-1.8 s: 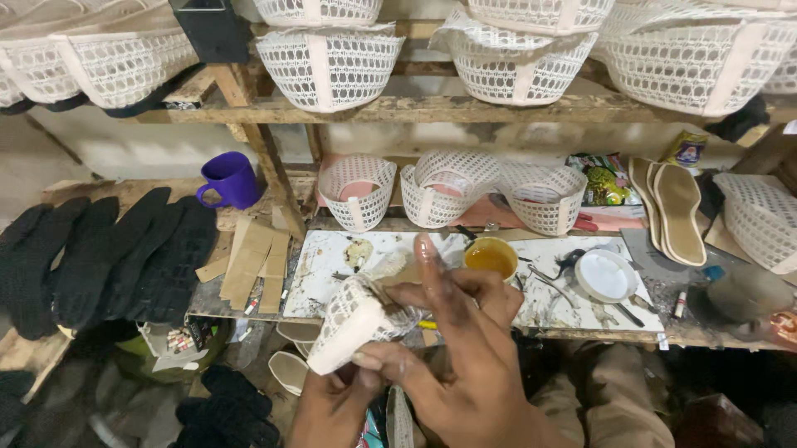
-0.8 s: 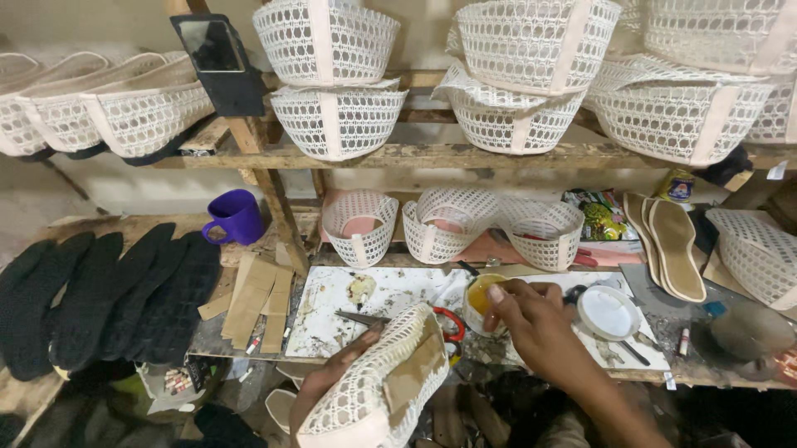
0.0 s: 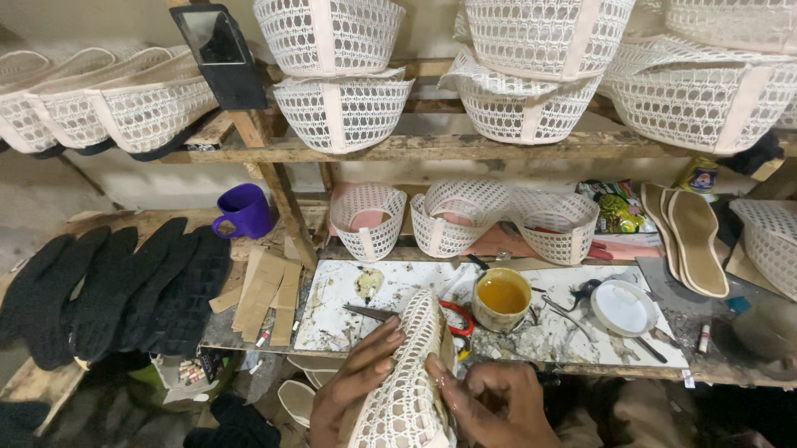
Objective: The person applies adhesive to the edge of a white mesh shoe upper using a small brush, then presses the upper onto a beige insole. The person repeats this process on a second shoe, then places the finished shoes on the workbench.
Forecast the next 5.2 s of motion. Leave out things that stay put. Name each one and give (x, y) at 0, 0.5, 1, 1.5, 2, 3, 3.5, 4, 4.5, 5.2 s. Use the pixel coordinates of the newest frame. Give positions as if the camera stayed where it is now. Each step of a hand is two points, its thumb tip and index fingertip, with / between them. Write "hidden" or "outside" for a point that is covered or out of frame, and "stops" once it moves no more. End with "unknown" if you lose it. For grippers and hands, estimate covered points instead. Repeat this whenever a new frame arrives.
white mesh shoe on wooden last: (406, 380) (410, 377) (412, 380) (407, 384) (410, 382) (402, 384) (405, 388) (393, 381) (404, 372) (420, 366)
left hand: (378, 411)/(388, 364) (386, 420)/(393, 360) (398, 408)/(395, 356) (400, 426)/(390, 358) (420, 411)/(403, 348) (369, 353)/(402, 327) (371, 351)/(409, 334) (358, 371)/(392, 359) (370, 367)/(386, 340) (393, 350)/(395, 322)
right hand: (447, 396)/(452, 398) (452, 402)/(441, 394) (451, 408)/(436, 395) (468, 407)/(446, 388) (468, 385)/(438, 368) (490, 357)/(452, 324) (438, 412)/(411, 376) (486, 314)/(498, 286) (510, 305)/(503, 305) (477, 354)/(459, 292)

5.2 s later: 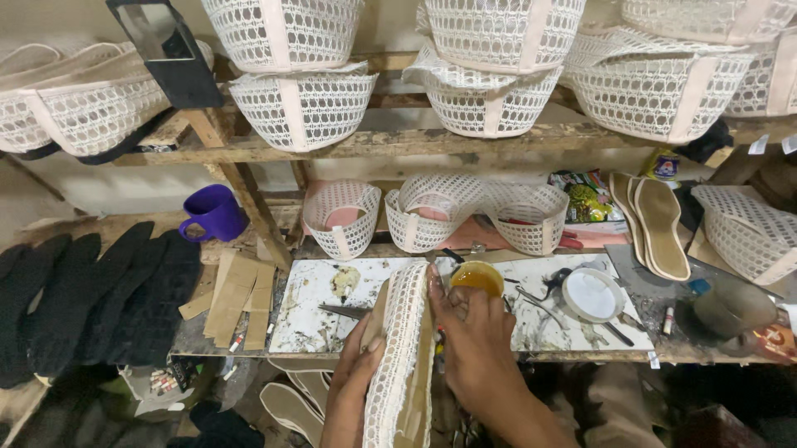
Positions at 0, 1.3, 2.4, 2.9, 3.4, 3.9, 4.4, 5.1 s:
white mesh shoe on wooden last: (401, 361) (392, 357) (399, 378) (401, 380) (397, 385) (396, 384) (380, 375) (385, 357)
left hand: (373, 346)/(375, 318) (373, 333)/(365, 300) (367, 356)/(381, 329) (369, 360)/(381, 330) (368, 367)/(383, 335) (370, 352)/(395, 324) (343, 355)/(388, 342) (354, 342)/(369, 322)
right hand: (456, 346)/(436, 286) (454, 363)/(424, 316) (482, 364)/(434, 329) (456, 400)/(417, 381) (480, 380)/(433, 342) (416, 419)/(399, 391) (461, 300)/(475, 281) (472, 307)/(454, 312)

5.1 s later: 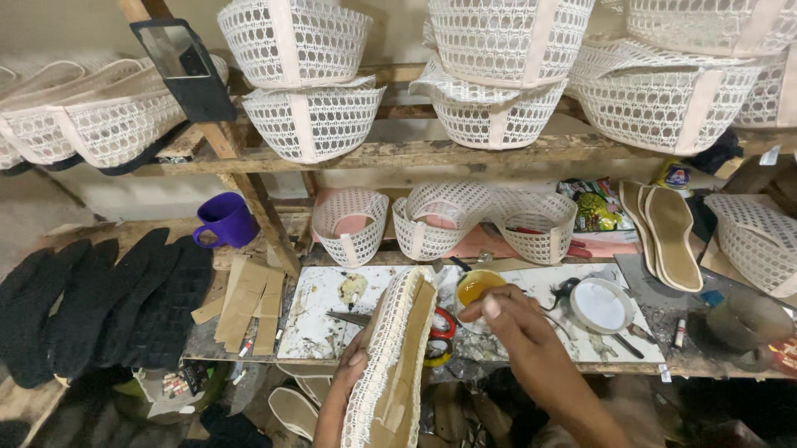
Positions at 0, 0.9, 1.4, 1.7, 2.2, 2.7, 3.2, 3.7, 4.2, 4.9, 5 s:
white mesh shoe on wooden last: (392, 365) (398, 357) (401, 359) (398, 360) (407, 368) (393, 374) (378, 371) (407, 376) (419, 363) (423, 360) (425, 360)
left hand: (361, 350)/(376, 329) (375, 353)/(368, 318) (376, 353)/(371, 314) (374, 355)/(370, 314) (380, 367)/(378, 332) (352, 357)/(379, 332) (337, 356)/(383, 342) (373, 344)/(406, 332) (387, 328)/(392, 315) (395, 315)/(397, 308) (398, 314)/(398, 307)
right hand: (479, 316)/(462, 320) (432, 402)/(422, 357) (461, 379)/(434, 333) (425, 436)/(408, 402) (494, 352)/(452, 305) (394, 442)/(371, 419) (473, 311)/(478, 298) (489, 324)/(470, 323) (481, 400)/(437, 342) (480, 389)/(445, 344) (481, 388)/(445, 347)

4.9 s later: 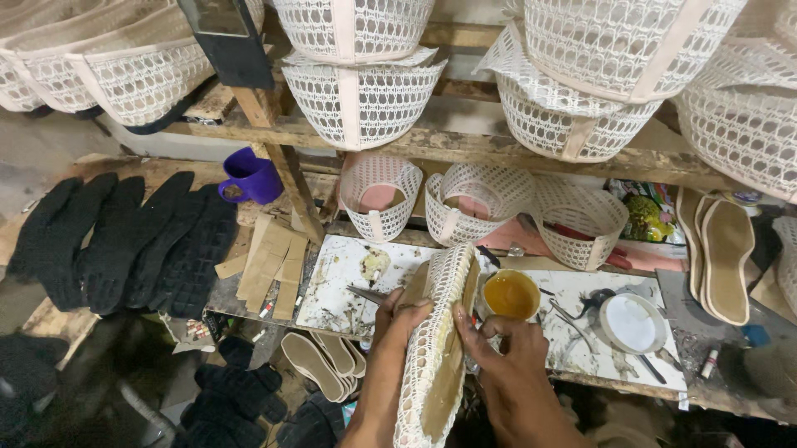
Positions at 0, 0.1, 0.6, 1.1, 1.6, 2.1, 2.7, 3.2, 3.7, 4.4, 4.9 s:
white mesh shoe on wooden last: (436, 346) (438, 346) (432, 347) (434, 352) (430, 355) (424, 352) (415, 347) (426, 359) (413, 342) (418, 366) (394, 344)
left hand: (415, 301)/(416, 288) (418, 301)/(417, 287) (415, 297)/(407, 290) (420, 303)/(411, 295) (416, 302)/(403, 298) (404, 298)/(402, 297) (390, 299)/(390, 296) (400, 309)/(417, 303) (376, 304)/(418, 294) (405, 368)/(395, 327) (414, 383)/(372, 307)
right hand: (485, 375)/(459, 331) (486, 375)/(458, 333) (462, 411)/(439, 392) (495, 378)/(452, 343) (483, 406)/(439, 404) (467, 422)/(432, 409) (454, 436)/(425, 435) (474, 403)/(432, 386) (427, 436)/(457, 372) (460, 320)/(493, 245) (500, 297)/(509, 290)

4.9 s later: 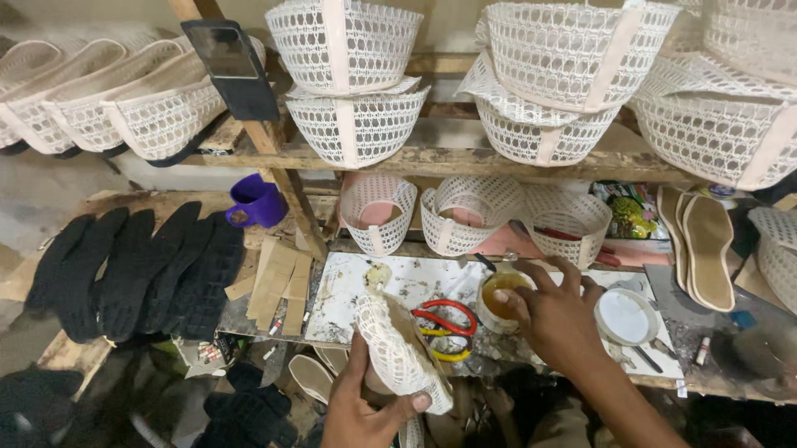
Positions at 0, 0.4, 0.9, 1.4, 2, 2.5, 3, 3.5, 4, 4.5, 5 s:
white mesh shoe on wooden last: (401, 353) (418, 353) (423, 361) (428, 371) (424, 377) (423, 377) (422, 378) (414, 382) (411, 389) (388, 384) (403, 385)
left hand: (422, 390)/(377, 320) (428, 383)/(414, 333) (429, 395)/(421, 340) (431, 421)/(416, 341) (419, 430)/(413, 337) (410, 429)/(418, 341) (406, 415)/(420, 339) (389, 406)/(414, 342) (379, 391)/(405, 355) (346, 362)/(390, 360) (366, 365)/(391, 359)
right hand: (500, 303)/(509, 295) (492, 373)/(468, 339) (463, 386)/(451, 349) (485, 383)/(444, 343) (494, 371)/(449, 331) (483, 360)/(451, 319) (491, 357)/(463, 328) (482, 375)/(437, 349) (481, 381)/(428, 360) (487, 352)/(459, 315) (498, 328)/(488, 313)

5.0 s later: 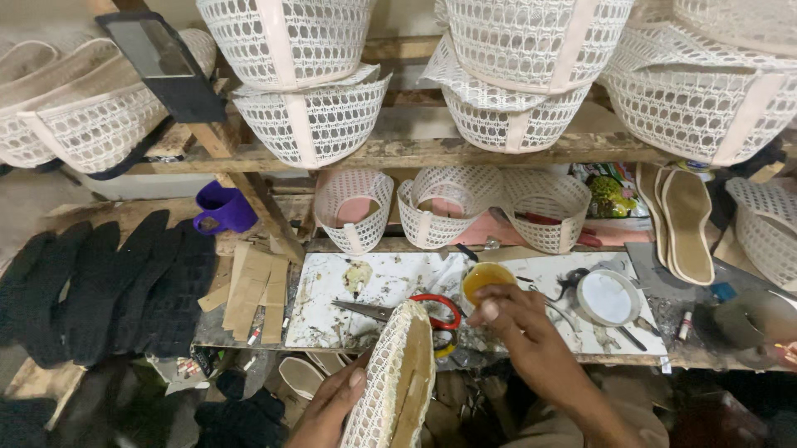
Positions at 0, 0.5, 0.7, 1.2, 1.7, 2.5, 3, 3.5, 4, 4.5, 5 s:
white mesh shoe on wooden last: (395, 380) (402, 383) (401, 386) (404, 390) (392, 384) (388, 373) (400, 325) (391, 309) (313, 309) outside outside
left hand: (355, 364)/(381, 354) (370, 372)/(393, 355) (371, 370)/(396, 355) (369, 371)/(391, 364) (355, 357)/(399, 350) (327, 359)/(386, 331) (401, 381)/(413, 353) (401, 368)/(406, 339) (302, 374)/(295, 346) outside outside
right hand: (484, 317)/(474, 302) (473, 362)/(428, 333) (475, 375)/(421, 359) (459, 394)/(411, 390) (438, 408)/(393, 396) (451, 380)/(470, 318) (433, 373)/(490, 300) (413, 355)/(478, 284) (445, 312)/(475, 262) (422, 301)/(431, 251) (431, 309)/(440, 259)

